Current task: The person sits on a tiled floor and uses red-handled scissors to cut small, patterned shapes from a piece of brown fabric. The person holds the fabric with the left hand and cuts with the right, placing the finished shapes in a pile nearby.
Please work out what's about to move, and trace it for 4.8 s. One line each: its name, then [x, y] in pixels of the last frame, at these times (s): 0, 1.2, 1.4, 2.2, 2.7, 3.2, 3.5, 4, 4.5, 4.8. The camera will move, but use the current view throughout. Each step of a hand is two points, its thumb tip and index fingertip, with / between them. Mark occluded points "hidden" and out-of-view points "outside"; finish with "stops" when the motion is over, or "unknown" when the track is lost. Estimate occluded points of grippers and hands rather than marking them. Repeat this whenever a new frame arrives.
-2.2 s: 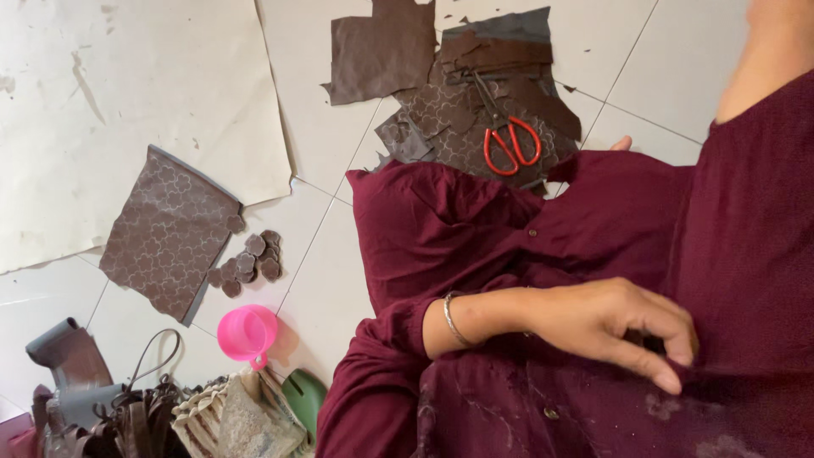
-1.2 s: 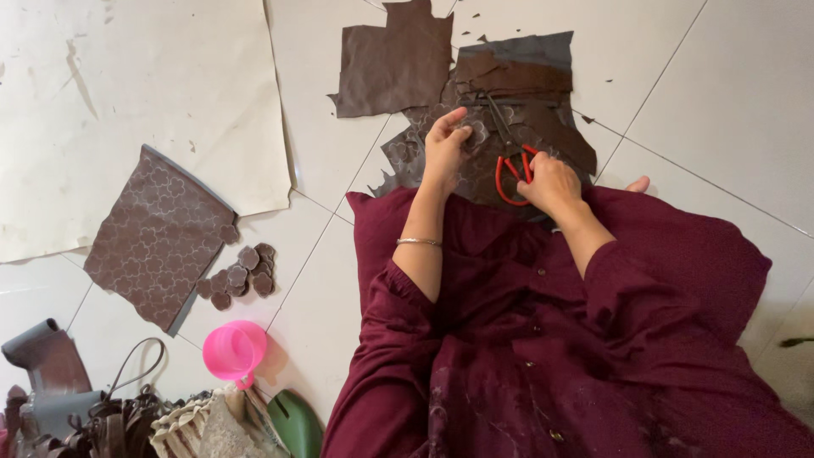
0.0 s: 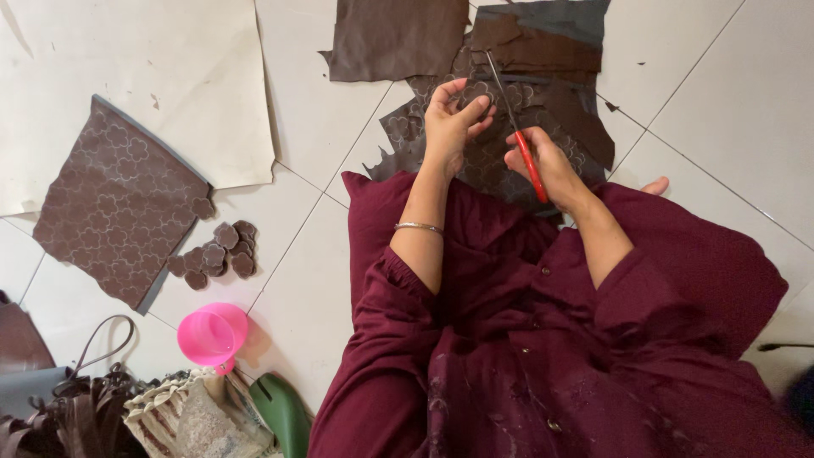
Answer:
left hand: [483, 99]/[469, 83] [491, 98]/[477, 80] [491, 98]/[477, 80] [489, 97]/[479, 77] [488, 99]/[479, 81] [488, 102]/[477, 85] [489, 103]/[479, 89] [491, 106]/[482, 93] [490, 102]/[484, 104] [490, 103]/[483, 104]
right hand: [509, 154]/[510, 143] [508, 154]/[502, 150] [512, 154]/[503, 152] [524, 152]/[512, 156] [523, 156]/[517, 158] [528, 158]/[524, 160] [515, 157]/[516, 158] [515, 154]/[515, 163] [520, 152]/[505, 162] [520, 154]/[504, 162]

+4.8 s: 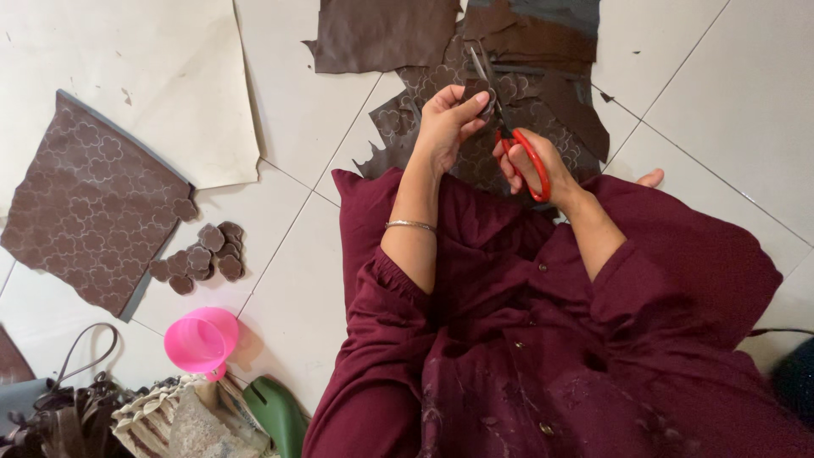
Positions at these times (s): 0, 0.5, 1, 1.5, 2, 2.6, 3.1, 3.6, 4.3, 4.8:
left hand: [483, 94]/[476, 95] [478, 91]/[475, 86] [483, 99]/[477, 86] [483, 98]/[477, 85] [488, 94]/[481, 87] [487, 94]/[478, 92] [485, 94]/[475, 78] [485, 96]/[476, 86] [485, 94]/[479, 88] [480, 91]/[471, 82]

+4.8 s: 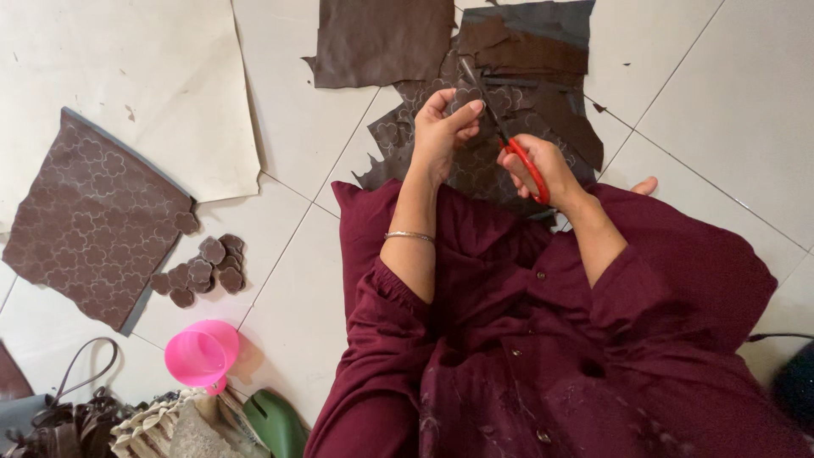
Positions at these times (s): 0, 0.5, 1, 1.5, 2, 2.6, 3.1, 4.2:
red-handled scissors: [506, 140] [510, 137] [511, 137] [507, 139] [504, 142] [502, 142] [501, 141] [521, 131]

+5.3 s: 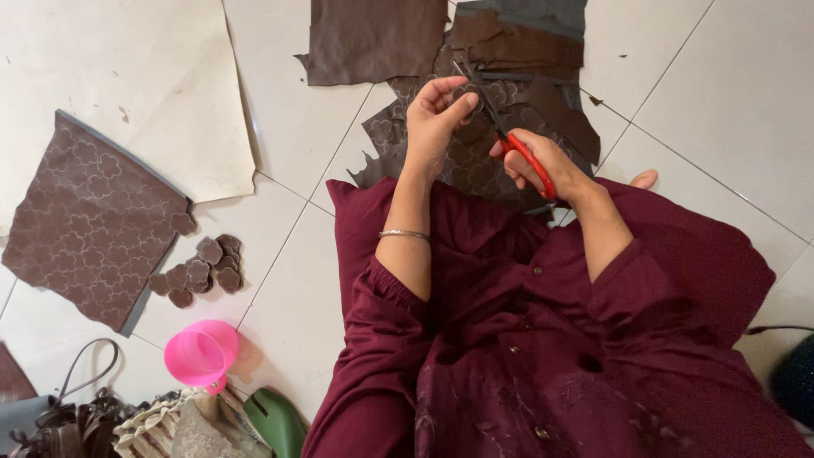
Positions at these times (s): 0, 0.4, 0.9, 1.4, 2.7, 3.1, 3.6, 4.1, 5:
red-handled scissors: [504, 134] [502, 135] [500, 137] [501, 136] [521, 134] [523, 135] [545, 104] [521, 121] [567, 92]
small brown fabric flower cutout: [467, 99] [467, 101] [466, 102] [467, 102] [463, 100] [461, 99] [454, 91] [453, 91] [427, 79]
left hand: [473, 98]/[465, 80] [473, 100]/[466, 82] [472, 100]/[465, 84] [471, 99]/[465, 83] [474, 102]/[457, 77] [470, 104]/[453, 77] [458, 91]/[449, 82] [457, 93]/[451, 83] [424, 81]/[418, 66]
right hand: [502, 149]/[497, 155] [508, 148]/[495, 157] [512, 149]/[494, 161] [508, 152]/[496, 160] [524, 148]/[529, 165] [525, 148]/[531, 166] [540, 117]/[529, 129] [513, 136]/[513, 142] [584, 93]/[541, 116]

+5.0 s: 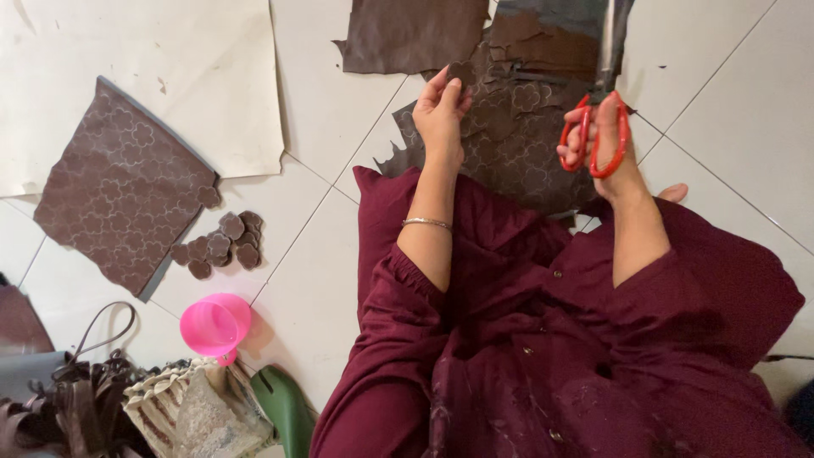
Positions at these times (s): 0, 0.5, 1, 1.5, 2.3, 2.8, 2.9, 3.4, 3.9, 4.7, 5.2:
red-handled scissors: [600, 99] [743, 110] [702, 128] [638, 127] [586, 129] [648, 125] [635, 123] [521, 165] [536, 153] [546, 151] [547, 152]
small brown fabric flower cutout: [459, 75] [231, 162] hidden hidden hidden hidden hidden hidden hidden hidden hidden
patterned brown fabric strip: hidden hidden [485, 103] [513, 104] [553, 125] [592, 115] [576, 93] [507, 57] [519, 76] [526, 80] [527, 81]
left hand: [456, 77]/[451, 62] [236, 167]/[218, 163] [433, 99]/[417, 58] [474, 113]/[477, 98] [519, 142]/[533, 105] [540, 138]/[541, 132] [528, 122]/[526, 116] [494, 93]/[482, 64] [519, 112]/[510, 75] [529, 114]/[515, 72] [530, 115]/[514, 71]
right hand: [618, 101]/[571, 122] [798, 120]/[708, 122] [719, 121]/[672, 137] [630, 124]/[606, 138] [552, 148]/[553, 142] [587, 135]/[599, 129] [579, 136]/[595, 127] [513, 184]/[510, 176] [532, 169]/[519, 166] [555, 173]/[526, 168] [558, 173]/[531, 170]

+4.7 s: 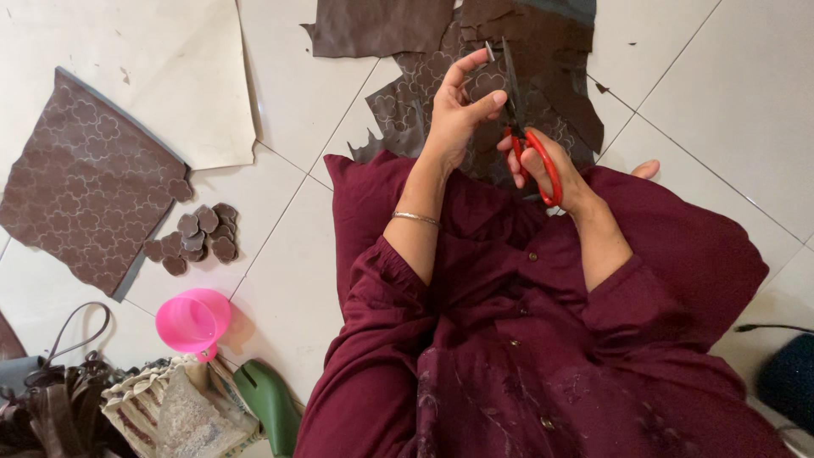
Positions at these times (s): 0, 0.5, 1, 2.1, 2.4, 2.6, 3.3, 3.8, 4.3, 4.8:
left hand: [504, 96]/[488, 54] [504, 96]/[488, 53] [504, 97]/[489, 51] [504, 96]/[491, 49] [503, 97]/[491, 52] [500, 96]/[492, 53] [490, 102]/[491, 87] [487, 103]/[486, 93] [481, 103]/[482, 93] [475, 102]/[489, 74]
right hand: [529, 152]/[503, 150] [532, 152]/[507, 152] [533, 152]/[511, 153] [530, 151]/[517, 155] [533, 152]/[520, 157] [531, 149]/[516, 156] [539, 154]/[522, 162] [539, 153]/[528, 166] [537, 149]/[531, 166] [544, 140]/[538, 163]

